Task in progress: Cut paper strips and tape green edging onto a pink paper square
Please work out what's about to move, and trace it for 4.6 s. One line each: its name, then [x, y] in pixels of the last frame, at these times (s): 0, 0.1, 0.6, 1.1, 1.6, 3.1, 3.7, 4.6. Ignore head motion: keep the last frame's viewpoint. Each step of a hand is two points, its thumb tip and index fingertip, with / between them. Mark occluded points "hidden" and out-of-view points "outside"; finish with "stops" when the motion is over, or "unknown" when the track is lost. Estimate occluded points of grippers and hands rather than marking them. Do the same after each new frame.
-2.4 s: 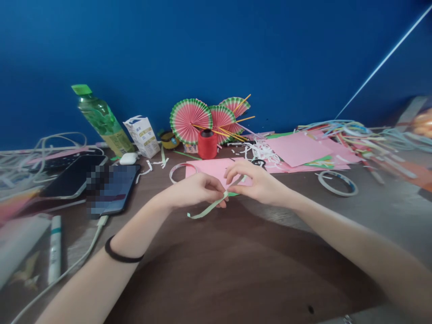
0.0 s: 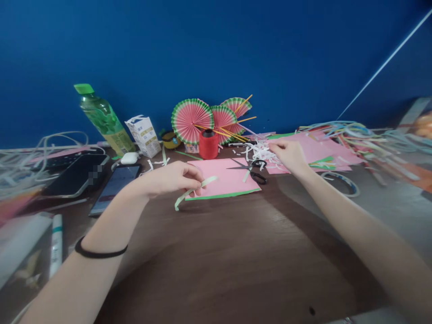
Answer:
light green paper strip: [194, 189] [193, 190] [208, 196] [222, 196] [215, 186] [221, 192] stops
left hand: [202, 188]/[203, 192] [202, 189]/[203, 193] [211, 197]/[214, 204] [213, 200]/[219, 205] [202, 193]/[204, 191] [192, 193]/[190, 195] stops
right hand: [268, 145]/[269, 153] [269, 148]/[270, 155] [245, 160]/[237, 161] [231, 182]/[233, 190] [242, 182]/[238, 178] [254, 187]/[258, 189] stops

